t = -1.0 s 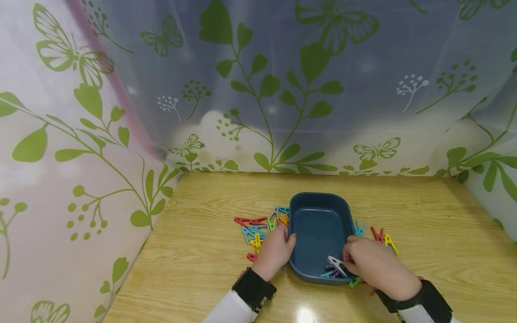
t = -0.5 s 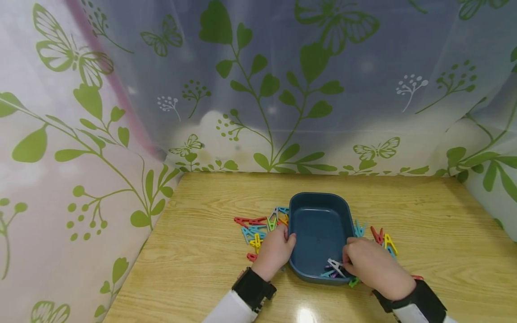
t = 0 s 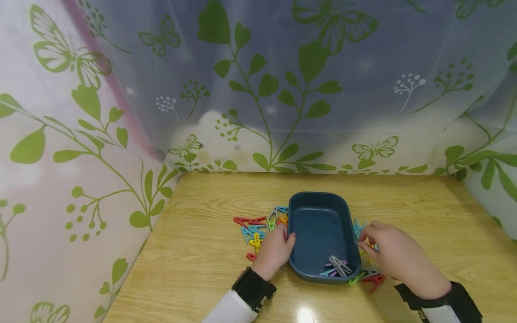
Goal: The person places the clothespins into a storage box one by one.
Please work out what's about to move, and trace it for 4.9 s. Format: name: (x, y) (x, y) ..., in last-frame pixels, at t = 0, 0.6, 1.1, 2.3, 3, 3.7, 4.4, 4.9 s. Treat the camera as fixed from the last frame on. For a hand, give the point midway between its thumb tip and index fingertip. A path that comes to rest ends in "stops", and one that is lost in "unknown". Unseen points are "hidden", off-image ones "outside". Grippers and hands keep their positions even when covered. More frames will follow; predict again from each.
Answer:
red clothespin: (410, 277) (410, 277) (406, 278) (349, 235) (332, 252) stops
right hand: (354, 244) (393, 263) (408, 275) (353, 236) (333, 249) (349, 232) (386, 230) (388, 242)

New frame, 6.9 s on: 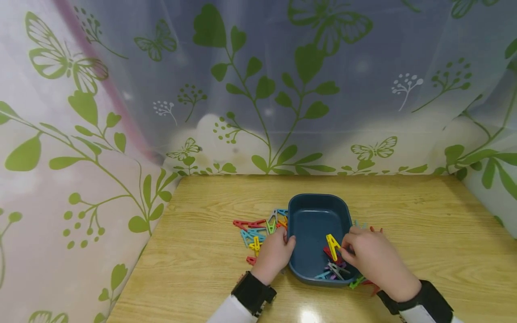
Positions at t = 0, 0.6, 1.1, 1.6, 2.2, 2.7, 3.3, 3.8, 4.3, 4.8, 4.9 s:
yellow clothespin: (334, 247) (331, 258) (329, 258) stops
pinkish red clothespin: (376, 230) (376, 230) (376, 230) (376, 230) (376, 230) (376, 230) (380, 236) (381, 225) (354, 231) (333, 254) (332, 257)
right hand: (339, 248) (336, 257) (337, 256) (356, 229) (377, 230) (375, 232) (378, 235) (379, 224) (353, 230) (333, 253) (332, 255)

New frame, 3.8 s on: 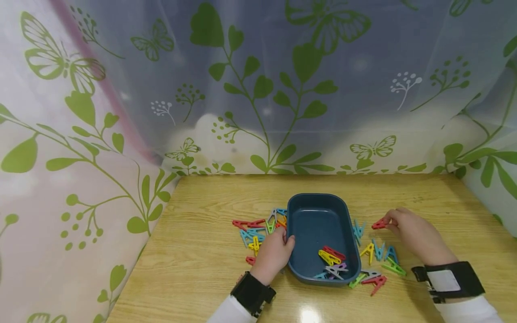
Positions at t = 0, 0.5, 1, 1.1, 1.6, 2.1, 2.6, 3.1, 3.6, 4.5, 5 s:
pinkish red clothespin: (380, 224) (353, 231) (332, 254) (331, 257) (329, 265) stops
light blue clothespin: (358, 230) (358, 230) (358, 230) (358, 230) (358, 230) (358, 230) (358, 230) (358, 230) (359, 229) (364, 207) (329, 232)
right hand: (379, 223) (352, 230) (332, 253) (331, 255) (329, 261) (329, 258) (353, 224) (359, 222) (357, 224) (366, 209) (335, 231)

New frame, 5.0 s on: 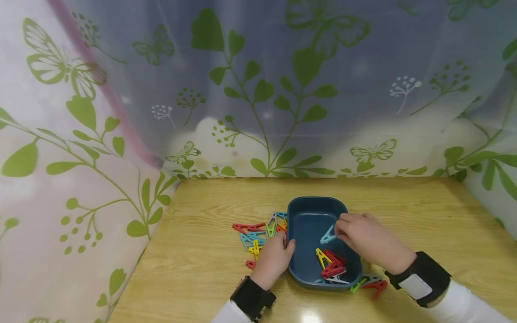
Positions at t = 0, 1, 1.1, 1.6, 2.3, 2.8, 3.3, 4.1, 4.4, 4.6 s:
light blue clothespin: (329, 236) (317, 270) stops
light blue clothespin: (357, 241) (357, 241) (357, 241) (357, 241) (357, 241) (358, 239) (363, 227) (332, 243) (323, 260) (322, 263)
right hand: (335, 235) (322, 261) (323, 257) (345, 221) (357, 238) (360, 239) (368, 228) (339, 244) (331, 258) (330, 261)

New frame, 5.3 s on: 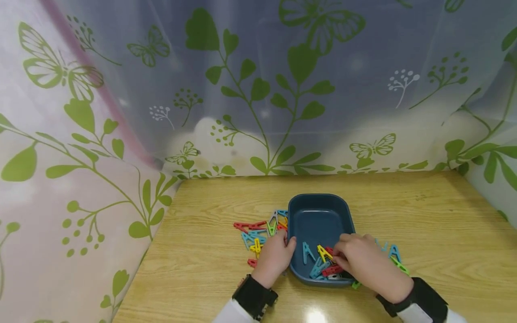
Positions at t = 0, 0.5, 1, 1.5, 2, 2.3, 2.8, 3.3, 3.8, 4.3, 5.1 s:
light blue clothespin: (383, 248) (383, 248) (383, 248) (383, 248) (381, 247) (380, 235) (340, 238) (329, 262) (323, 264) (310, 264) (310, 264)
right hand: (331, 255) (356, 234) (378, 235) (379, 236) (379, 236) (380, 225) (347, 233) (334, 254) (330, 257) (352, 230) (357, 252)

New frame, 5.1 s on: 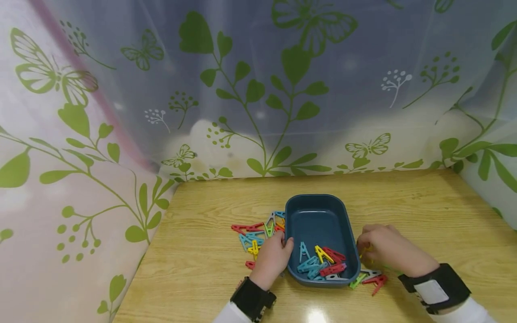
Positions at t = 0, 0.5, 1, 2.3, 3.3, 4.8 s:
yellow clothespin: (364, 250) (362, 250) (362, 250) (339, 259) (334, 262) (340, 260)
right hand: (354, 252) (352, 255) (353, 252) (330, 252) (328, 262) (390, 250)

